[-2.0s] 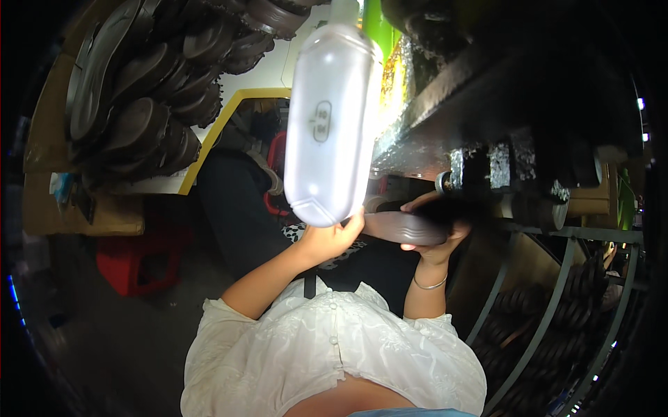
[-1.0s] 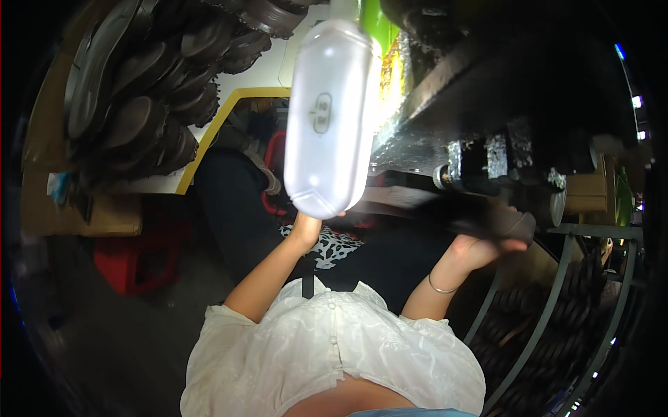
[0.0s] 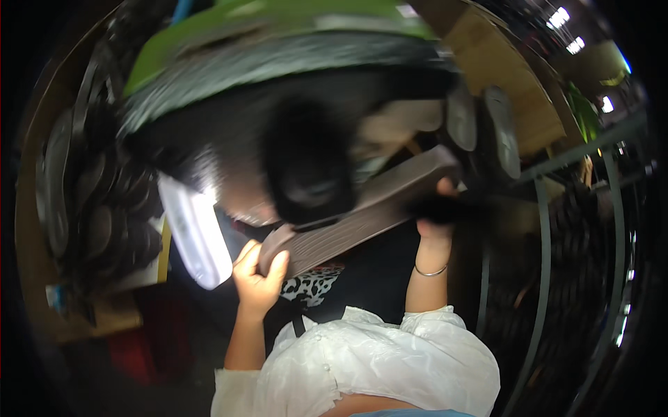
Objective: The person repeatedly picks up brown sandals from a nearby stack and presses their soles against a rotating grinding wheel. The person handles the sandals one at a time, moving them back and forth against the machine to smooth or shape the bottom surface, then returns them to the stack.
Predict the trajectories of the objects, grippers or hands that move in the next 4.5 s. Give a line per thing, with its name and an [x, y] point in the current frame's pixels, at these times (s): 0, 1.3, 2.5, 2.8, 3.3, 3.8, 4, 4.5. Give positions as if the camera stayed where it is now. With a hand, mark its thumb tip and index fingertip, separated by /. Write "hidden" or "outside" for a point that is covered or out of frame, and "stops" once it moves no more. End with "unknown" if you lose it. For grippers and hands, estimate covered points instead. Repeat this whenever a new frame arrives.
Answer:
brown sandal sole: [57, 182] [48, 202] [324, 257] [327, 262] [373, 223] [321, 241] [296, 254] [284, 266]
left hand: [286, 253]/[276, 251] [69, 228]/[52, 242] [334, 232]/[324, 220] [309, 245]/[305, 232] [303, 255]/[298, 236] [247, 275]/[241, 253] [228, 298]/[224, 278] [252, 315]/[246, 300]
right hand: [442, 181]/[435, 158] [420, 167]/[439, 153] [306, 310]/[299, 293] [340, 312]/[333, 295] [472, 191]/[459, 169] [418, 212]/[411, 182] [383, 216]/[374, 187] [328, 229]/[320, 193]

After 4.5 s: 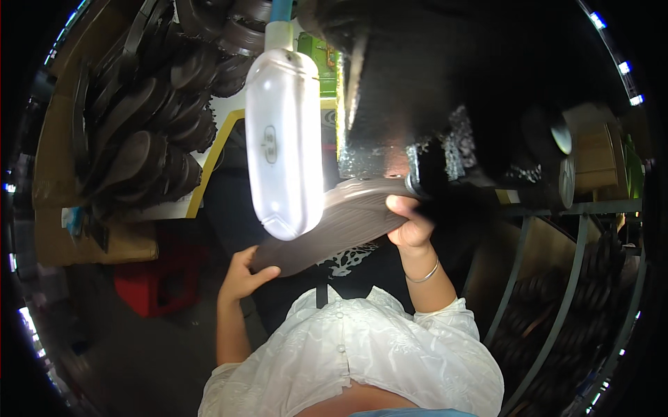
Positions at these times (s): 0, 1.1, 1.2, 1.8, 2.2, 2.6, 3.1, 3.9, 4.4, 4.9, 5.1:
brown sandal sole: [334, 227] [414, 213] [414, 213] [354, 216] [301, 219] [344, 225] [422, 202] [465, 224] [578, 130] hidden hidden
brown sandal sole: [127, 113] [127, 113] [127, 113] [127, 113] [127, 113] [127, 113] [127, 113] [127, 113] [127, 113] [127, 113] [111, 137]
left hand: [280, 270]/[277, 252] [348, 218]/[336, 193] [344, 219]/[332, 194] [273, 233]/[266, 216] [212, 230]/[205, 208] [287, 247]/[292, 232] [346, 219]/[349, 211] [388, 262]/[392, 216] [388, 241]/[389, 219] [176, 129]/[153, 115] [148, 126]/[126, 103]
right hand: [395, 201]/[394, 162] [522, 190]/[514, 171] [524, 185]/[515, 168] [491, 187]/[479, 152] [413, 206]/[404, 174] [372, 212]/[373, 176] [517, 198]/[491, 163] [549, 237]/[535, 202] [535, 153]/[566, 151] [505, 166]/[518, 158] [497, 166]/[507, 155]

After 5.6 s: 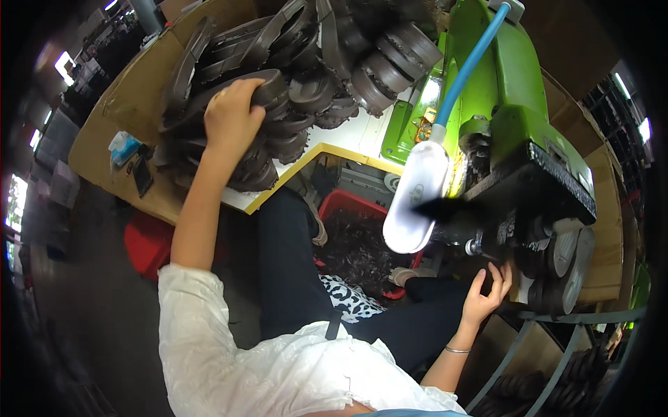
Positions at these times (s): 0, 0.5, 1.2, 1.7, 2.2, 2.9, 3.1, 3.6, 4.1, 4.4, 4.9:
brown sandal sole: [224, 104] [383, 279] [420, 283] [424, 296] [440, 276] [371, 277] [351, 276] [399, 281] [418, 295] [443, 285] [431, 278]
left hand: [254, 104]/[261, 84] [379, 300]/[358, 261] [439, 285]/[441, 261] [409, 272]/[414, 257] [381, 266]/[381, 252] [300, 269]/[306, 253] [275, 271]/[281, 255] [376, 311]/[380, 293] [411, 258]/[413, 252] [399, 273]/[401, 260] [369, 276]/[370, 258]
right hand: [486, 272]/[493, 265] [384, 283]/[422, 256] [369, 318]/[371, 298] [443, 340]/[448, 329] [538, 279]/[529, 257] [472, 275]/[463, 247] [446, 270]/[436, 243] [416, 259]/[417, 236] [404, 338]/[401, 319] [502, 309]/[505, 288] [514, 284]/[518, 264]

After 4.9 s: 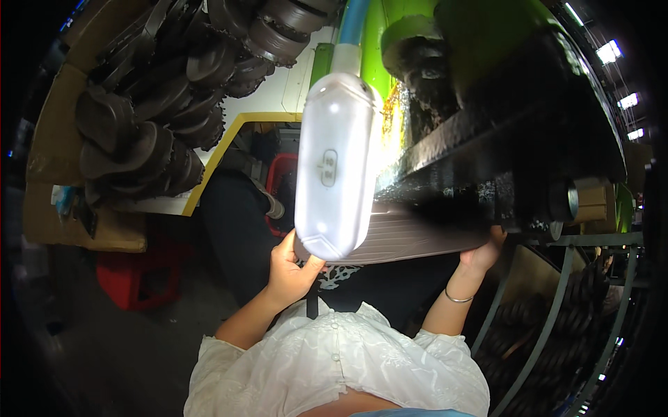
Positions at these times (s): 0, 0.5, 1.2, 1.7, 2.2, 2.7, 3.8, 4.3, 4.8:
brown sandal sole: [397, 235] [381, 233] [317, 243] [376, 223] [366, 261] [375, 232] [395, 233] hidden hidden
brown sandal sole: [105, 119] [105, 119] [105, 119] [105, 119] [105, 119] [105, 119] [105, 119] [105, 119] [93, 127]
left hand: [326, 250]/[322, 228] [306, 254]/[308, 242] [251, 260]/[254, 249] [380, 241]/[375, 214] [340, 228]/[347, 211] [300, 240]/[291, 209] [331, 256]/[328, 228] [372, 247]/[369, 219] [132, 133]/[95, 125]
right hand: [494, 221]/[493, 196] [493, 210]/[484, 173] [370, 235]/[379, 201] [379, 234]/[395, 192] [365, 233]/[365, 196] [446, 230]/[470, 212] [485, 205]/[491, 182] [412, 172]/[458, 140] [408, 168]/[417, 152]

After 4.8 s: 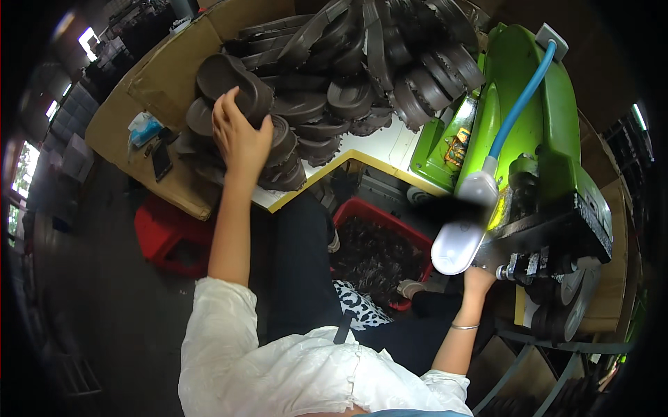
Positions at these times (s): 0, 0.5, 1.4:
brown sandal sole: [236, 89] [374, 260] [426, 306]
left hand: [264, 115]/[237, 88] [355, 284]/[330, 223] [428, 286]/[431, 271]
right hand: [470, 246]/[481, 235] [406, 276]/[432, 259] [402, 351]/[404, 336]

